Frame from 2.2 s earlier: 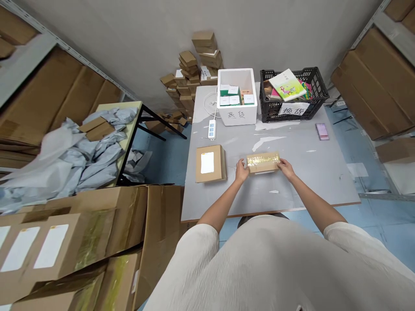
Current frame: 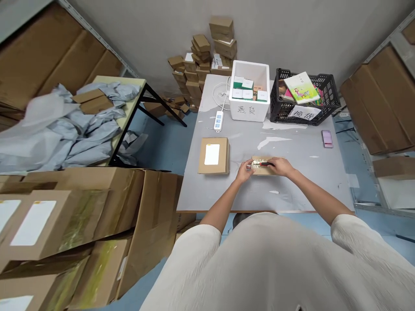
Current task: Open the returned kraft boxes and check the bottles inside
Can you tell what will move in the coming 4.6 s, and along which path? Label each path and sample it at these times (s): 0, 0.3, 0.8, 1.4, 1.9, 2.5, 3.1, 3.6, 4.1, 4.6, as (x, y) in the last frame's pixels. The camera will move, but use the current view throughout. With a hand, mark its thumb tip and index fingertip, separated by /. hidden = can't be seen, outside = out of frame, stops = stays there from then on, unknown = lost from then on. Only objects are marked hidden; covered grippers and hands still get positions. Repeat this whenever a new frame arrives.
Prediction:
red and black utility knife: (265, 163) (264, 164) (263, 164) (268, 163) (283, 163) (299, 163) (296, 166) (288, 167) (286, 167) (289, 171)
left hand: (255, 170)/(253, 161) (255, 170)/(253, 161) (254, 170)/(253, 161) (254, 170)/(253, 161) (252, 170)/(252, 161) (256, 171)/(259, 162) (271, 175)/(274, 167) (265, 176)/(269, 170) (265, 177)/(269, 170) (266, 176)/(271, 166)
right hand: (269, 165)/(266, 164) (268, 165)/(266, 164) (267, 165)/(266, 164) (270, 164)/(269, 165) (287, 164)/(286, 165) (302, 165)/(300, 166) (300, 168)/(297, 168) (292, 167)/(289, 168) (289, 170)/(288, 172) (290, 174)/(291, 177)

